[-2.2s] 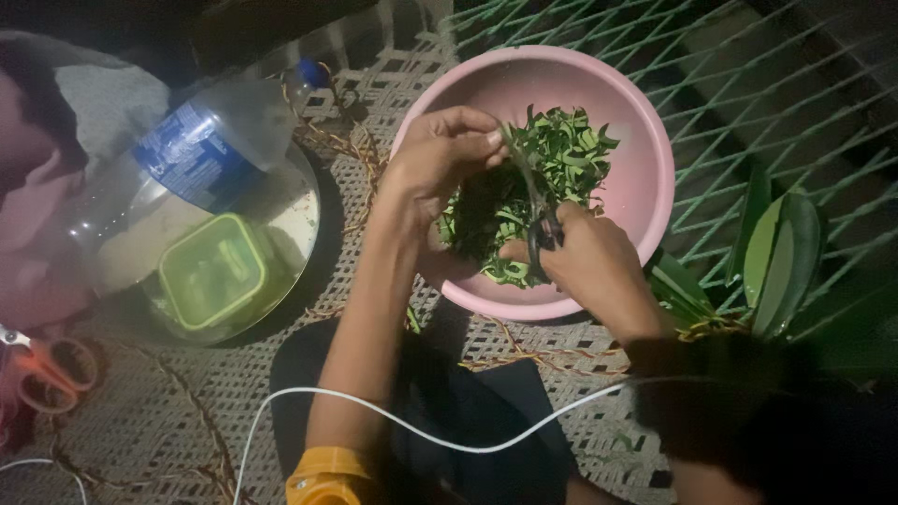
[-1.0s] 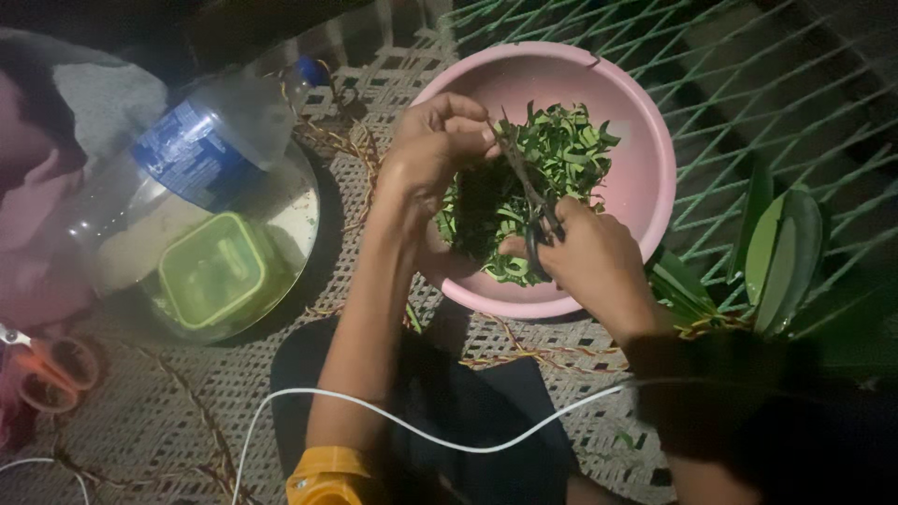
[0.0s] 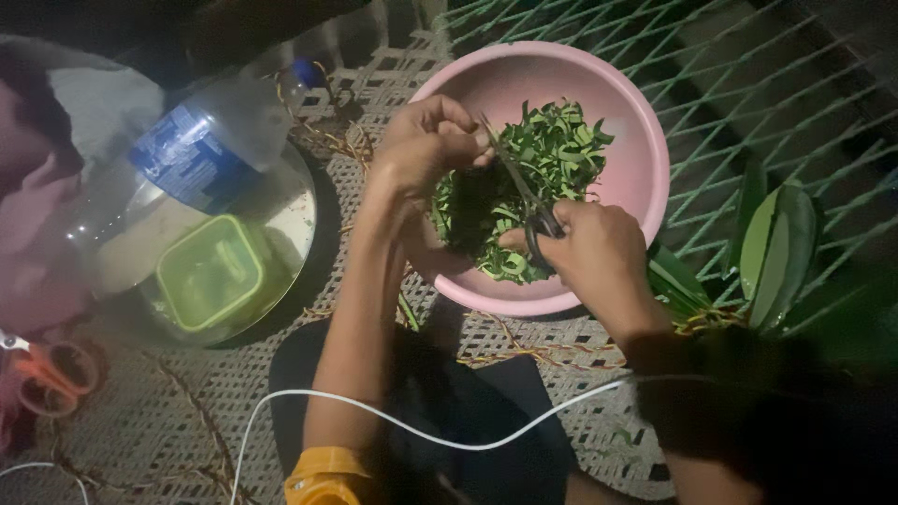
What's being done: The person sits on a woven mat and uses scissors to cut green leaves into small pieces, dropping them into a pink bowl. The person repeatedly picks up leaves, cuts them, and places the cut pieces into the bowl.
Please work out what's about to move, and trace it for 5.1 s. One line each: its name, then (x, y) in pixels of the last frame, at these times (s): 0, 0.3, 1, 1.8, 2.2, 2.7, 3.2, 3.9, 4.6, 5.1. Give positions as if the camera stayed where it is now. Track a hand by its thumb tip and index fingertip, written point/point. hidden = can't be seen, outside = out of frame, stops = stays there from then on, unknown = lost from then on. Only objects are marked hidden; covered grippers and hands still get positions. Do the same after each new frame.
black-handled scissors: (530, 205) (527, 208) (538, 198) outside hidden hidden hidden outside outside (870, 44)
small green leaf stub: (488, 137) (486, 142) (480, 140) (421, 149) (348, 195) (227, 227) (195, 231) hidden hidden hidden
long green leaf: hidden hidden hidden hidden hidden hidden hidden hidden (680, 127) (708, 115)
left hand: (479, 143)/(472, 124) (474, 143)/(470, 123) (466, 145)/(466, 121) (415, 158)/(413, 148) (339, 195)/(332, 181) (213, 239)/(216, 224) (183, 240)/(201, 229) (281, 49)/(277, 46) outside (555, 94)/(562, 84)
right hand: (504, 240)/(555, 246) (503, 249)/(553, 254) (519, 234)/(558, 247) (889, 198)/outside (871, 231)/(890, 246) (864, 159)/(889, 171) (830, 119)/(866, 128) (841, 94)/(882, 99) (646, 228)/(669, 222) (748, 83)/(786, 70)

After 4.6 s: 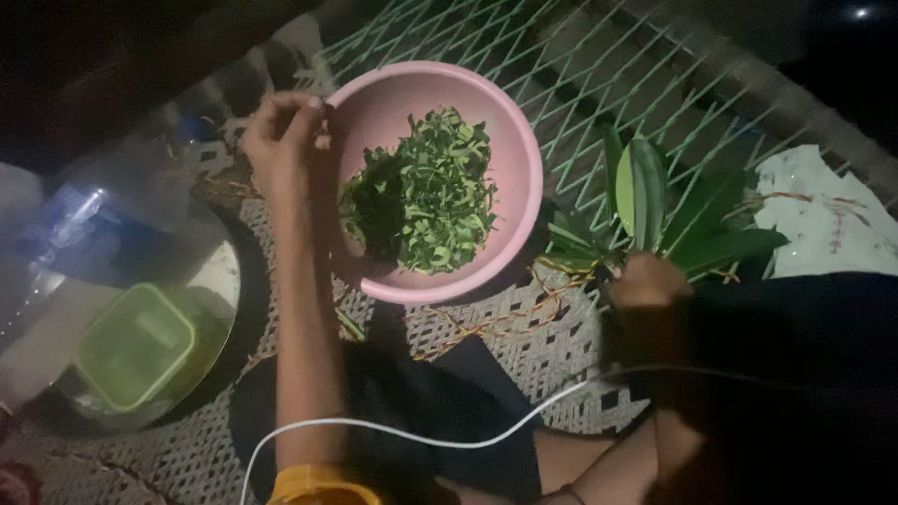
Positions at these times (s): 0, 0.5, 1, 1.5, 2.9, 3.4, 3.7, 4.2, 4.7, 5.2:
black-handled scissors: (766, 154) (730, 150) (636, 241) (602, 267) (554, 269) (551, 279) (549, 280) (537, 279) stops
long green leaf: (624, 196) (636, 196) (606, 220) (515, 238) (502, 241) (498, 250) (496, 249) (485, 242) (492, 242) (496, 239)
left hand: (316, 101)/(316, 102) (523, 186)/(527, 177) (602, 241)/(615, 188) (526, 198)/(544, 202) (497, 248)/(506, 245) (490, 251)/(498, 250) (488, 254)/(492, 251) (478, 249)/(471, 249) (490, 243)/(497, 240) (491, 241)/(496, 237)
right hand: (609, 280)/(628, 274) (659, 174)/(682, 165) (632, 239)/(633, 233) (582, 295)/(592, 289) (527, 313)/(580, 306) (532, 319)/(585, 311) (533, 318)/(584, 314) (538, 309)/(567, 310) (519, 320)/(574, 315) (529, 301)/(562, 311)

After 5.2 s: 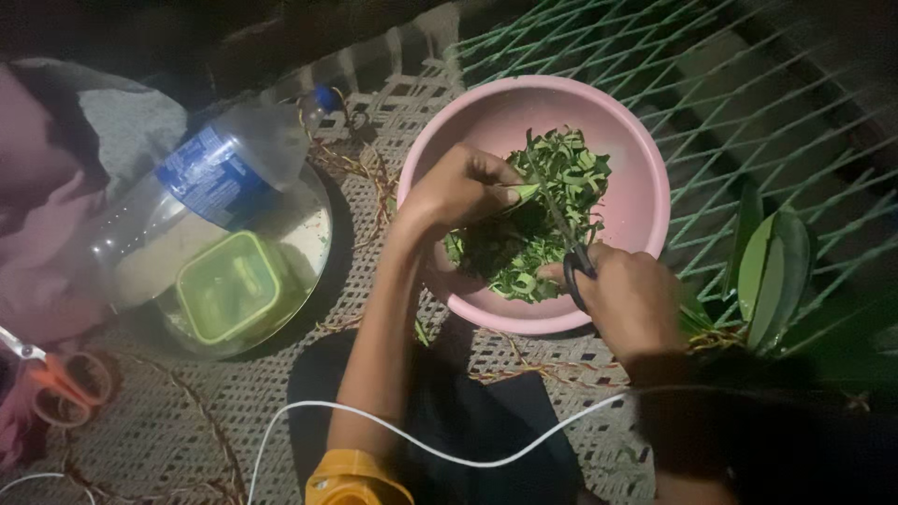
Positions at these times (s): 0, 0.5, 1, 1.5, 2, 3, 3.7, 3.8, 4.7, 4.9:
black-handled scissors: (568, 240) (568, 251) (554, 245) (553, 243) (550, 239) (601, 246) (660, 226) (665, 230) (696, 214) (690, 214)
long green leaf: (521, 195) (521, 192) (514, 193) (510, 201) (516, 202) (540, 219) (581, 238) (597, 229) (602, 219) (602, 223)
left hand: (515, 197)/(521, 192) (515, 196)/(523, 194) (515, 196)/(523, 197) (507, 197)/(499, 208) (518, 205)/(513, 216) (547, 209)/(562, 206) (596, 237)/(610, 219) (596, 252)/(612, 218) (602, 215)/(607, 203) (607, 220)/(611, 207)
right hand: (550, 267)/(585, 281) (533, 287)/(583, 302) (529, 277)/(578, 291) (529, 274)/(584, 291) (522, 275)/(577, 296) (565, 236)/(577, 244) (617, 216)/(625, 215) (628, 215)/(634, 213) (631, 229)/(634, 215) (625, 225)/(635, 219)

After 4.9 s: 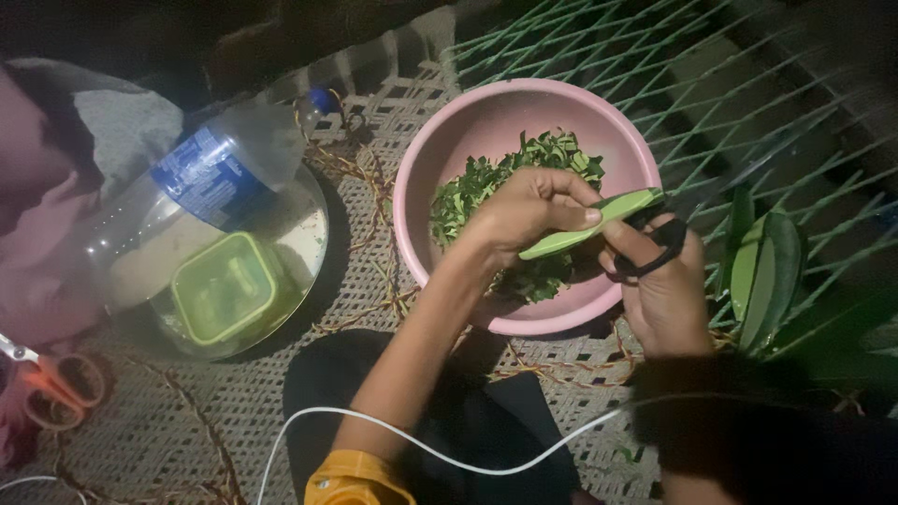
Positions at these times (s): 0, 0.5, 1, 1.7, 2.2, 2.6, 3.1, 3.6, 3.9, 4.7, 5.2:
black-handled scissors: (676, 213) (666, 220) (597, 249) (561, 239) (554, 244) (542, 241) (539, 243) (525, 245) (523, 239) stops
long green leaf: (591, 224) (625, 211) (524, 166) (495, 181) (496, 183) (500, 185) (495, 188) (493, 188) (493, 188) (495, 191) (488, 188)
left hand: (595, 221)/(599, 208) (595, 227)/(603, 220) (512, 179)/(517, 173) (476, 187)/(482, 182) (482, 192)/(490, 187) (483, 194)/(489, 192) (471, 194)/(481, 192) (476, 194)/(484, 192) (478, 195)/(485, 193) (484, 198)/(486, 200) (482, 193)/(487, 191)
right hand: (612, 226)/(623, 219) (611, 218)/(619, 218) (560, 265)/(582, 261) (544, 271)/(582, 281) (523, 285)/(578, 293) (516, 274)/(568, 290) (514, 274)/(566, 292) (495, 283)/(546, 295) stops

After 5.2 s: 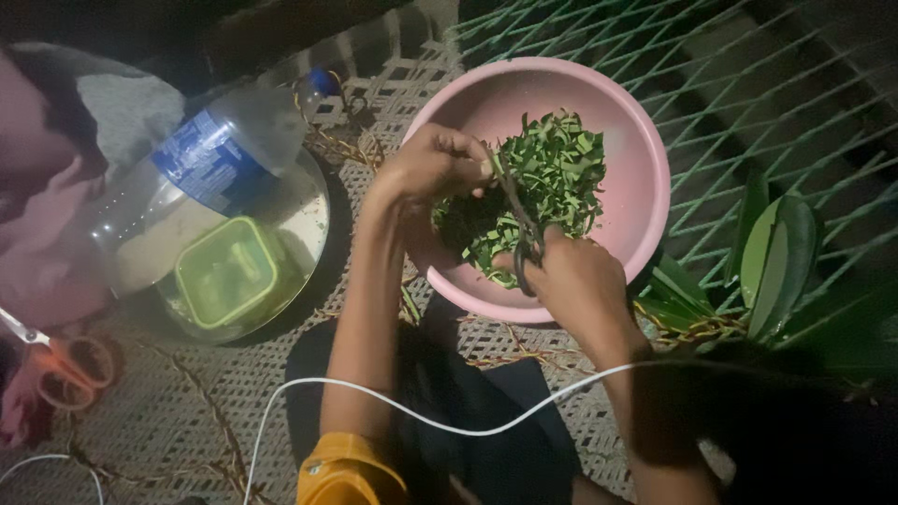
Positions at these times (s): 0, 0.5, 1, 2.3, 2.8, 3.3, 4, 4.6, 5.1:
left hand: (486, 173)/(492, 170) (488, 174)/(488, 171) (487, 176)/(484, 184) (485, 160)/(486, 162) (498, 169)/(492, 168) (489, 165)/(495, 157) (497, 173)/(495, 155) (489, 167)/(489, 143) (499, 169)/(490, 151)
right hand: (499, 261)/(549, 272) (508, 254)/(551, 254) (502, 256)/(557, 261) (501, 253)/(551, 261) (499, 260)/(554, 267) (512, 249)/(561, 254) (503, 260)/(560, 262) stops

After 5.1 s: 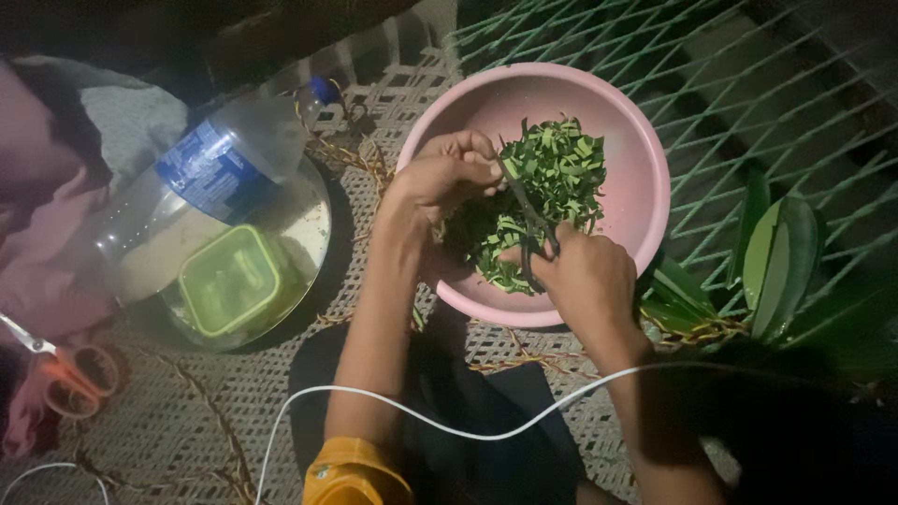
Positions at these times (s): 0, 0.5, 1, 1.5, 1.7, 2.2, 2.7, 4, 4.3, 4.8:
black-handled scissors: (530, 216) (533, 218) (540, 214) (624, 200) (631, 202) (640, 203) (633, 197) (558, 212) (540, 214) (525, 217)
long green leaf: (505, 170) (498, 163) (487, 151) (580, 184) (580, 194) (584, 198) (571, 208) (527, 146) (516, 158) (513, 175)
left hand: (495, 172)/(486, 154) (487, 168)/(493, 151) (492, 156)/(495, 145) (575, 181)/(577, 193) (573, 185)/(566, 205) (572, 191)/(573, 204) (564, 206)/(569, 217) (517, 153)/(527, 148) (503, 163)/(503, 177) (498, 186)/(497, 191)
right hand: (502, 257)/(558, 265) (501, 259)/(559, 260) (506, 248)/(562, 251) (572, 205)/(587, 189) (580, 208)/(589, 188) (591, 205)/(603, 198) (582, 218)/(599, 204) (527, 246)/(572, 252) (515, 248)/(564, 255) (489, 255)/(550, 261)

